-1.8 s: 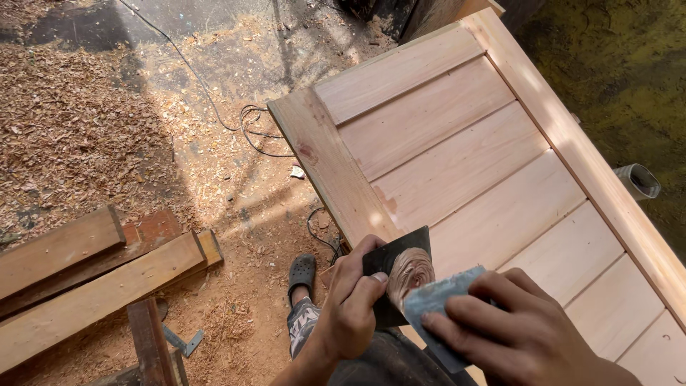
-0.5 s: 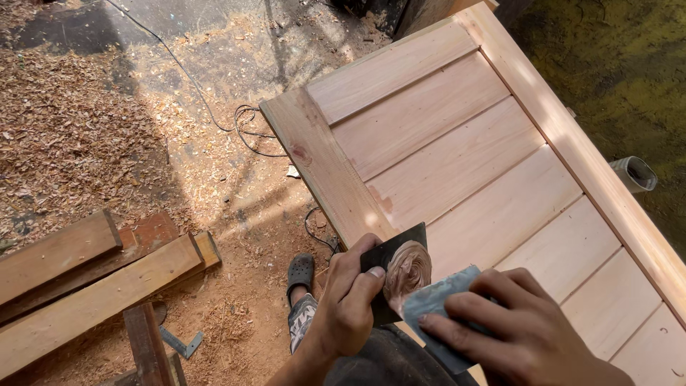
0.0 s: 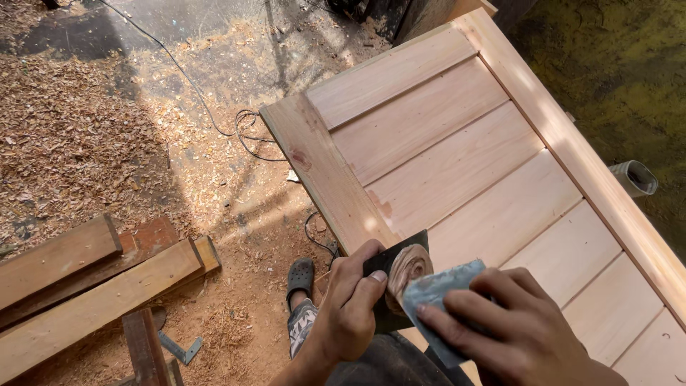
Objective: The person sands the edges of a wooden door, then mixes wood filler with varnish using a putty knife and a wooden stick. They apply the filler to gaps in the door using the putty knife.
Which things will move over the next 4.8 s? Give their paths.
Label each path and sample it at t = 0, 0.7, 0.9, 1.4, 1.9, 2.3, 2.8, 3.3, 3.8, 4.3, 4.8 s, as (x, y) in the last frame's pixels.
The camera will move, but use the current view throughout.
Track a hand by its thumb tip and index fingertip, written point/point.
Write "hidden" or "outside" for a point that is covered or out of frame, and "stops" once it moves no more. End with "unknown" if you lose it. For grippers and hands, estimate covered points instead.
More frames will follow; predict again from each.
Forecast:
dark square scraper plate with wood filler: (399, 281) (401, 284) (400, 283) (403, 292) (399, 291) (412, 287) (422, 283) (428, 281) (430, 282) (433, 272) (440, 263)
flat steel putty scraper: (445, 306) (457, 282) (472, 271) (483, 284) (463, 320) (462, 301) (469, 309) (477, 310) (498, 298) (505, 275) (512, 264)
left hand: (383, 285)/(377, 278) (385, 284)/(378, 276) (384, 285)/(377, 277) (392, 293)/(383, 293) (385, 292)/(380, 283) (391, 281)/(384, 278) (403, 280)/(396, 274) (411, 278)/(404, 273) (415, 281)/(409, 275) (417, 272)/(413, 263) (424, 263)/(420, 255)
right hand: (461, 327)/(436, 290) (463, 321)/(441, 289) (467, 318)/(442, 288) (488, 329)/(452, 289) (467, 331)/(449, 303) (474, 321)/(449, 298) (484, 333)/(463, 298) (487, 337)/(471, 300) (502, 331)/(479, 293) (501, 314)/(483, 276) (508, 312)/(488, 272)

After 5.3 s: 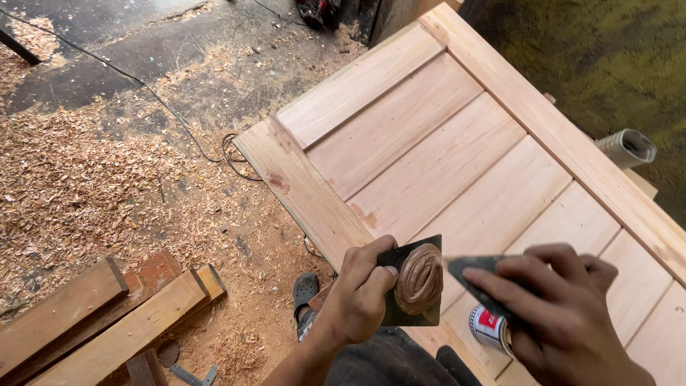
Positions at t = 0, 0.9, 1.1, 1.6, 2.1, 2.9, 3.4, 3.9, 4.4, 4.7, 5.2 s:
dark square scraper plate with wood filler: (411, 282) (408, 269) (417, 278) (419, 268) (427, 268) (408, 264) (422, 274) (391, 265) (407, 291) (381, 280) (391, 297)
flat steel putty scraper: (485, 281) (449, 290) (473, 305) (529, 308) (485, 316) (480, 274) (453, 259) (457, 279) (449, 307) (446, 316) (460, 321)
left hand: (394, 282)/(390, 278) (373, 233)/(394, 214) (385, 243)/(405, 222) (377, 245)/(395, 217) (390, 249)/(407, 221) (378, 245)/(415, 229) (390, 251)/(412, 242) (360, 249)/(388, 231) (379, 269)/(403, 257) (354, 271)/(383, 254) (359, 287)/(369, 288)
right hand: (493, 324)/(461, 281) (458, 278)/(441, 262) (489, 298)/(465, 280) (548, 316)/(537, 284) (461, 328)/(476, 322) (508, 255)/(512, 224) (459, 252)/(444, 232) (464, 268)/(460, 247) (459, 283)/(432, 270) (461, 293)/(447, 281) (465, 335)/(473, 316)

